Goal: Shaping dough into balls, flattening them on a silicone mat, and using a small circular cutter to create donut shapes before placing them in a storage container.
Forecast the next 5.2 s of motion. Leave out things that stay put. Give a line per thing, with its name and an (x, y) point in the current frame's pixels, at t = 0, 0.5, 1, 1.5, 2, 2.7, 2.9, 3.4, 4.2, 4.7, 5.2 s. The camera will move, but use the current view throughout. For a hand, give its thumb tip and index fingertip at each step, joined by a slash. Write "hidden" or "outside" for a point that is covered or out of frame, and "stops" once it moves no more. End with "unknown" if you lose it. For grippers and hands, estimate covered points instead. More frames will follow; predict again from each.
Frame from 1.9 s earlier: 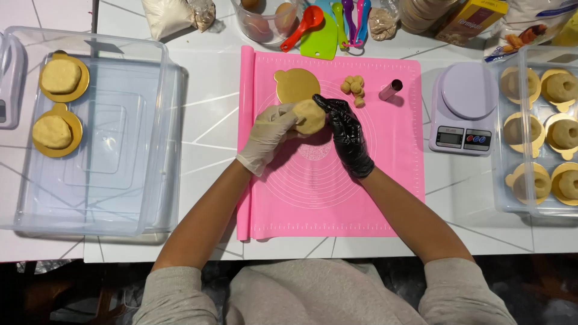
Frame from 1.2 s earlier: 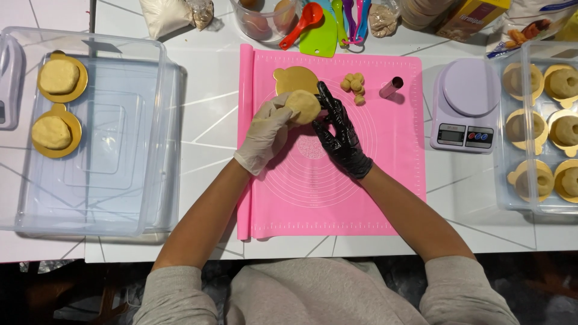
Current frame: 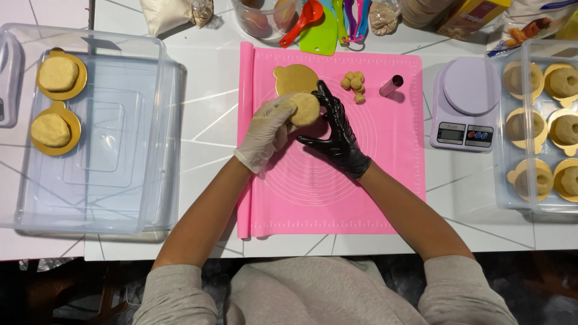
round piece of yellow dough: (303, 109) (312, 116) (311, 124) (312, 111) (311, 120) (309, 108) (311, 114) (309, 115) (314, 115) (307, 116) (307, 120)
left hand: (296, 98)/(297, 90) (300, 115)/(303, 106) (299, 120)/(301, 115) (302, 125)/(308, 108) (303, 107)/(301, 107) (296, 101)/(308, 91) (292, 94)/(303, 93) (301, 107)/(303, 102) (294, 114)/(297, 111) (301, 107)/(313, 101) (307, 111)/(311, 103)
right hand: (294, 146)/(316, 93) (301, 132)/(318, 97) (295, 150)/(310, 103) (298, 145)/(319, 95) (297, 147)/(314, 101) (300, 135)/(322, 90) (301, 134)/(317, 96) (297, 137)/(314, 95) (294, 140)/(315, 93) (293, 144)/(314, 95) (293, 142)/(308, 101)

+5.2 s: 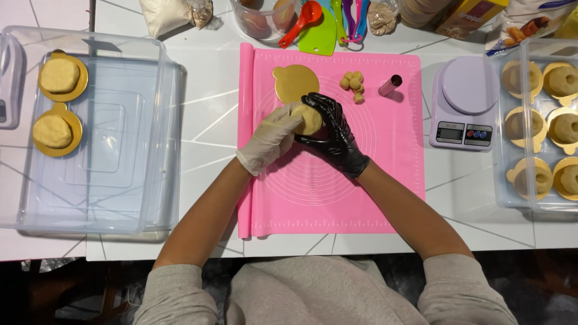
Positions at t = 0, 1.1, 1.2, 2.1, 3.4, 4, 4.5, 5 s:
round piece of yellow dough: (306, 119) (311, 123) (309, 119) (311, 122) (301, 105) (302, 113) (307, 114) (311, 123)
left hand: (306, 111)/(310, 102) (290, 105)/(296, 114) (293, 107)/(298, 112) (298, 120)/(302, 106) (277, 88)/(295, 88) (301, 96)/(310, 91) (304, 103)/(308, 97) (287, 99)/(308, 101)
right hand: (292, 141)/(306, 100) (296, 146)/(309, 103) (294, 143)/(312, 97) (294, 142)/(309, 101) (288, 148)/(288, 111) (293, 142)/(315, 92) (296, 137)/(316, 97) (294, 144)/(308, 102)

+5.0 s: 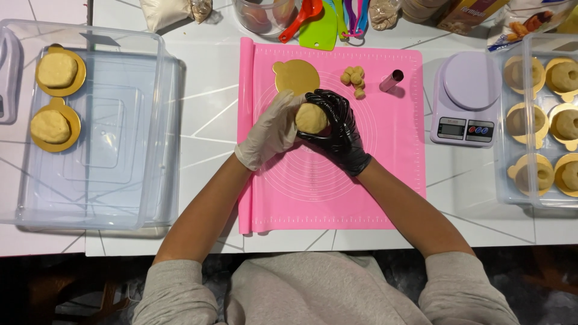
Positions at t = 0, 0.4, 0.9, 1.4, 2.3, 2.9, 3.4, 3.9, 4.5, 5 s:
round piece of yellow dough: (311, 118) (312, 120) (313, 133) stops
left hand: (287, 94)/(308, 97) (290, 91)/(316, 91) (274, 80)/(294, 69) (282, 144)/(292, 123) (311, 151)/(310, 117) (307, 149)/(295, 111) (295, 146)/(294, 145) (293, 146)/(295, 135) (287, 143)/(298, 130) (309, 157)/(312, 129)
right hand: (293, 140)/(308, 97) (300, 136)/(307, 100) (303, 147)/(309, 114) (315, 181)/(308, 139) (314, 163)/(313, 125) (320, 158)/(324, 118) (328, 151)/(330, 148) (314, 157)/(316, 152) (309, 175)/(301, 141) (332, 144)/(334, 109)

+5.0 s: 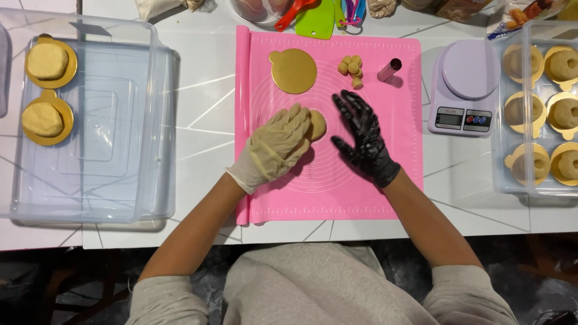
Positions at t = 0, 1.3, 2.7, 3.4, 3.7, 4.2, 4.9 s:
left hand: (307, 149)/(310, 121) (282, 117)/(281, 119) (285, 135)/(302, 118) (289, 142)/(309, 127) (289, 147)/(311, 133) (278, 115)/(284, 92) (275, 123)/(290, 106)
right hand: (330, 136)/(332, 100) (317, 146)/(312, 133) (340, 124)/(338, 112) (339, 122)/(336, 113) (338, 124)/(337, 115) (316, 152)/(312, 135) (303, 159)/(297, 141)

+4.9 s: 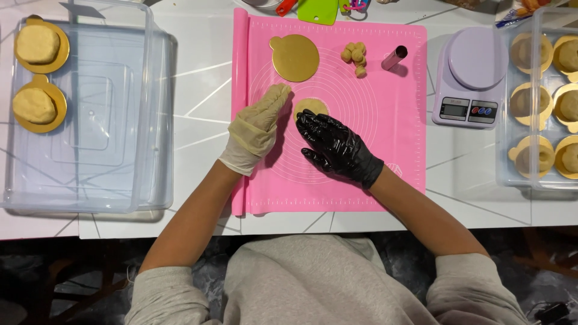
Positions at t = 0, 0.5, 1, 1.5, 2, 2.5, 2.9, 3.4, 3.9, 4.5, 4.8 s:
left hand: (275, 112)/(290, 94) (275, 113)/(292, 94) (274, 114)/(291, 95) (279, 118)/(296, 101) (278, 119)/(295, 101) (277, 119)/(295, 101) (278, 119)/(294, 99) (301, 136)/(309, 109) (322, 150)/(327, 119) (327, 137)/(333, 108) (316, 149)/(326, 123)
right hand: (304, 150)/(298, 131) (312, 134)/(308, 107) (304, 142)/(301, 109) (318, 142)/(316, 115) (315, 147)/(305, 126) (309, 149)/(302, 129) (303, 136)/(303, 111) (355, 109)/(347, 89) (356, 103)/(353, 91) (350, 107)/(347, 96) (349, 107)/(347, 97)

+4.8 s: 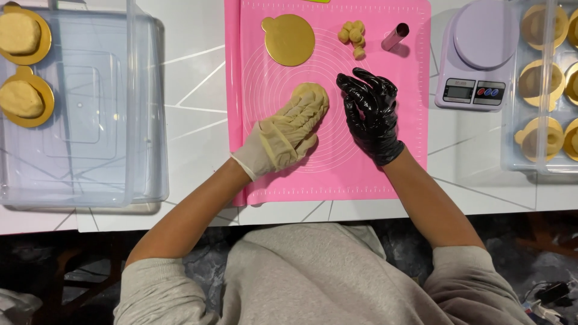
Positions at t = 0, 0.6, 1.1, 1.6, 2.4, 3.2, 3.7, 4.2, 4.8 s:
left hand: (313, 137)/(323, 110) (268, 98)/(282, 73) (270, 98)/(283, 75) (277, 104)/(287, 80) (314, 138)/(287, 88) (289, 113)/(288, 98) (292, 122)/(290, 107) (304, 128)/(297, 128) (290, 102)/(284, 102)
right hand: (346, 92)/(343, 82) (313, 144)/(303, 115) (299, 138)/(293, 107) (309, 121)/(301, 92) (317, 124)/(318, 79) (317, 121)/(318, 78) (319, 118)/(319, 79) (316, 126)/(313, 119) (331, 109)/(331, 100)

